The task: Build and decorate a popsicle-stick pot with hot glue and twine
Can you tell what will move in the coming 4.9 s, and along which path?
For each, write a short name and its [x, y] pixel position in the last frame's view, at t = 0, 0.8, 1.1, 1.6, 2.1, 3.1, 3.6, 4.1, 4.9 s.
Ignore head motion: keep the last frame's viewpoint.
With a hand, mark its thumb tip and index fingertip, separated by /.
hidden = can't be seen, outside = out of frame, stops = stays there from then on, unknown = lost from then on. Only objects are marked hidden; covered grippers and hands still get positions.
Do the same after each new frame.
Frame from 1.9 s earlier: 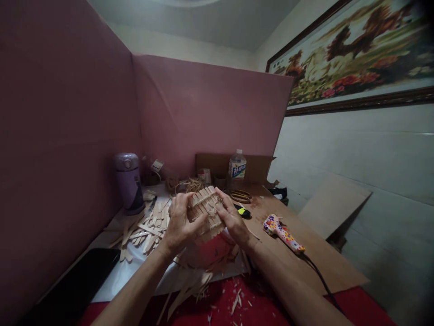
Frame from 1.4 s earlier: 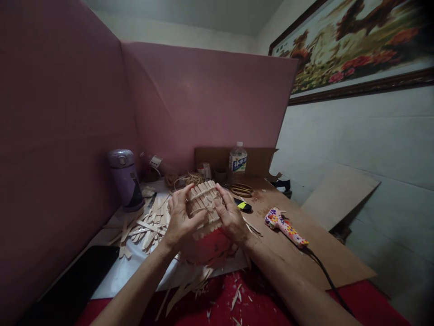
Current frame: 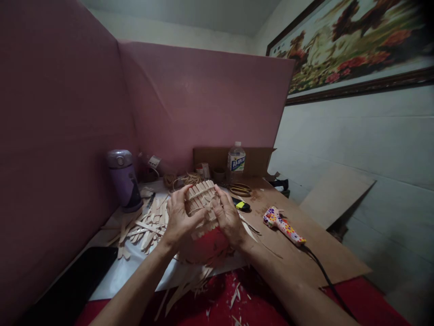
left hand: [203, 208]/[193, 186] [202, 206]/[193, 186] [200, 208]/[194, 186] [201, 209]/[194, 185] [202, 209]/[194, 186] [200, 205]/[193, 186] [197, 203]/[194, 187] stops

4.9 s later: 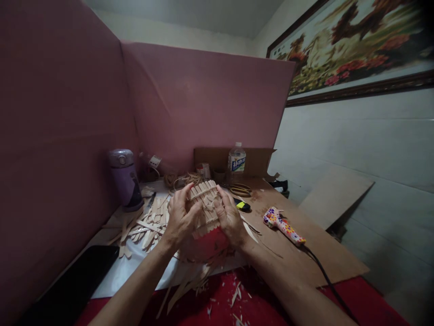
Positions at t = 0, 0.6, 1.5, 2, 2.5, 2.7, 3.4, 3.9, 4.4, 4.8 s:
popsicle-stick pot with red base: [204, 209] [204, 209] [205, 209] [206, 209] [207, 209] [209, 209] [216, 211] stops
right hand: [216, 201]/[216, 185] [216, 201]/[215, 186] [217, 201]/[216, 186] [218, 200]/[218, 185] [217, 206]/[221, 186] [210, 210]/[220, 187] [221, 201]/[229, 184] [225, 199]/[227, 184] [224, 200]/[223, 185] [222, 205]/[223, 189]

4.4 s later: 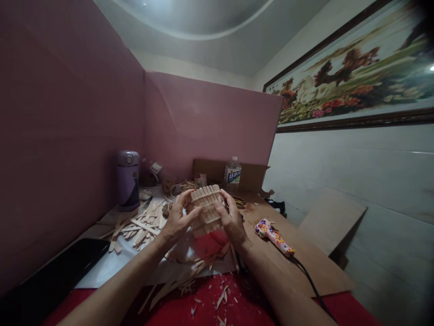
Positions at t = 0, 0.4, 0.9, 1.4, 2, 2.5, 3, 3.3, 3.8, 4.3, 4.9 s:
left hand: [200, 206]/[195, 191] [202, 208]/[197, 194] [203, 209]/[197, 195] [199, 204]/[198, 198] [204, 208]/[198, 201] [206, 211]/[198, 202] [202, 210]/[193, 204] [203, 210]/[192, 206] [205, 211]/[194, 206] stops
right hand: [217, 201]/[218, 189] [215, 205]/[217, 191] [210, 210]/[210, 208] [214, 208]/[213, 210] [216, 209]/[213, 210] [216, 208]/[213, 210] [225, 199]/[220, 195] [221, 201]/[218, 198] [216, 209]/[215, 201] [217, 209]/[215, 206] [216, 215]/[207, 205]

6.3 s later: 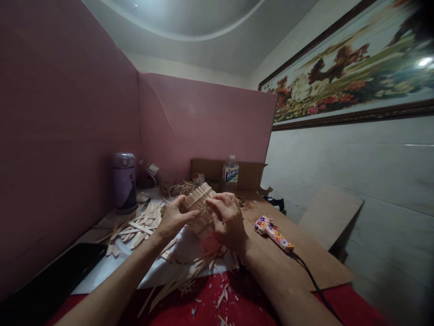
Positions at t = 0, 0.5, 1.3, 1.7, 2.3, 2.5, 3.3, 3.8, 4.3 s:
right hand: [213, 209]/[205, 202] [213, 210]/[204, 199] [212, 213]/[212, 217] [217, 211]/[213, 206] [208, 211]/[205, 211] [210, 210]/[206, 211] [211, 211]/[207, 211] [226, 204]/[220, 196] [215, 209]/[210, 204]

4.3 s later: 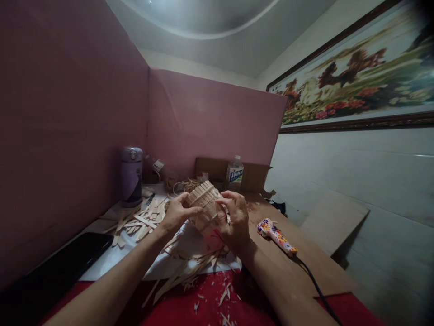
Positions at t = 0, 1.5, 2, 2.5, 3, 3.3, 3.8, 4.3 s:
popsicle-stick pot with red base: [207, 208] [207, 207] [199, 203] stops
small wooden stick piece: hidden hidden hidden [195, 196] [197, 193] [200, 183] [206, 182] [205, 189]
left hand: [206, 209]/[199, 203] [205, 205]/[201, 200] [189, 196]/[187, 186] [197, 196]/[199, 196] [200, 191]/[197, 196] [207, 186]/[205, 190] [209, 184]/[207, 187] [206, 190]/[206, 189]
right hand: [221, 207]/[216, 202] [220, 213]/[212, 211] [208, 197]/[206, 200] [200, 195]/[199, 199] [202, 195]/[199, 197] [201, 182]/[201, 186] [210, 178]/[208, 183] unknown

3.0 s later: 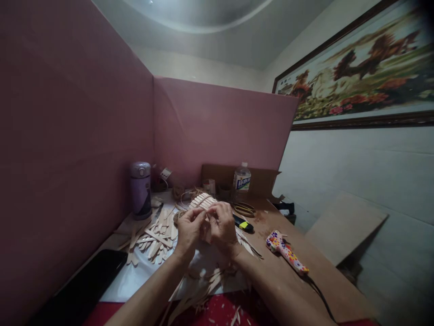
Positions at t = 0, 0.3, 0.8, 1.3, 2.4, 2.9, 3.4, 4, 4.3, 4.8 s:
blue-handled cutting pliers: [251, 273] [251, 273] [251, 273] hidden [225, 211] [220, 209] stops
small wooden stick piece: [205, 211] [209, 202] [215, 199] [213, 206] [209, 204] stops
left hand: [209, 210]/[206, 213] [216, 205]/[213, 208] [217, 203]/[215, 204] [215, 207]/[215, 206] [211, 205]/[209, 208] [209, 209]/[210, 211] unknown
right hand: [211, 213]/[208, 215] [210, 201]/[209, 204] [218, 195]/[216, 199] unknown

